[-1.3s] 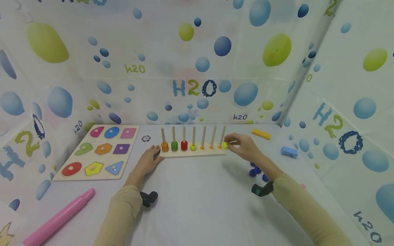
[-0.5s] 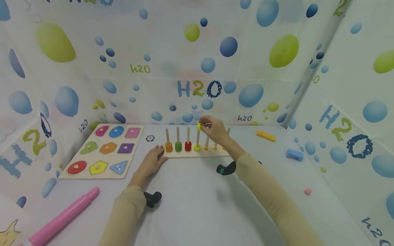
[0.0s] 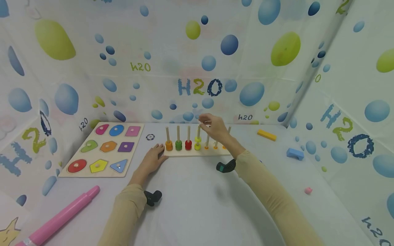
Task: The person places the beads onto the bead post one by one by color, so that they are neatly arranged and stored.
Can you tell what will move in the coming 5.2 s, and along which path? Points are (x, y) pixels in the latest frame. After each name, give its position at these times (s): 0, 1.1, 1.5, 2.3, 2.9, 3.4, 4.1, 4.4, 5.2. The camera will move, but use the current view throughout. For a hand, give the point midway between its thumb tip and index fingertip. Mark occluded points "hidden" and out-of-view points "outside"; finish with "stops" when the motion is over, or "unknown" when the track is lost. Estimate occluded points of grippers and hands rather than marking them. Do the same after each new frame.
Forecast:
dark blue bead: (259, 164) (259, 164) (259, 164) (226, 127) (210, 125) (207, 147) stops
dark blue bead: (263, 171) (263, 171) (263, 171) (263, 171) (263, 171) (263, 171) (263, 171) (263, 171) (251, 148)
right hand: (195, 121) (249, 150) (252, 161) (220, 124) (204, 122) (212, 122) (246, 143) (256, 160) (246, 146)

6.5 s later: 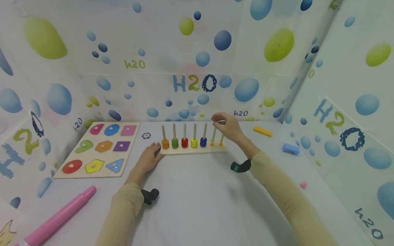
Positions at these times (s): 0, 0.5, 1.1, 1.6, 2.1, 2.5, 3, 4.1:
dark blue bead: (254, 170) (254, 170) (253, 170) (245, 157) (220, 126) (206, 121) (204, 136) (204, 136)
right hand: (209, 120) (235, 135) (246, 165) (238, 154) (213, 125) (199, 120) (203, 119) (255, 161)

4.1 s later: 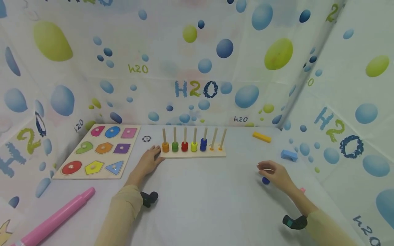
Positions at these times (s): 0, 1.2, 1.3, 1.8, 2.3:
dark blue bead: (265, 180) (233, 139) (226, 132) (207, 126) (205, 137)
right hand: (254, 167) (228, 137) (220, 131) (200, 124) (201, 124)

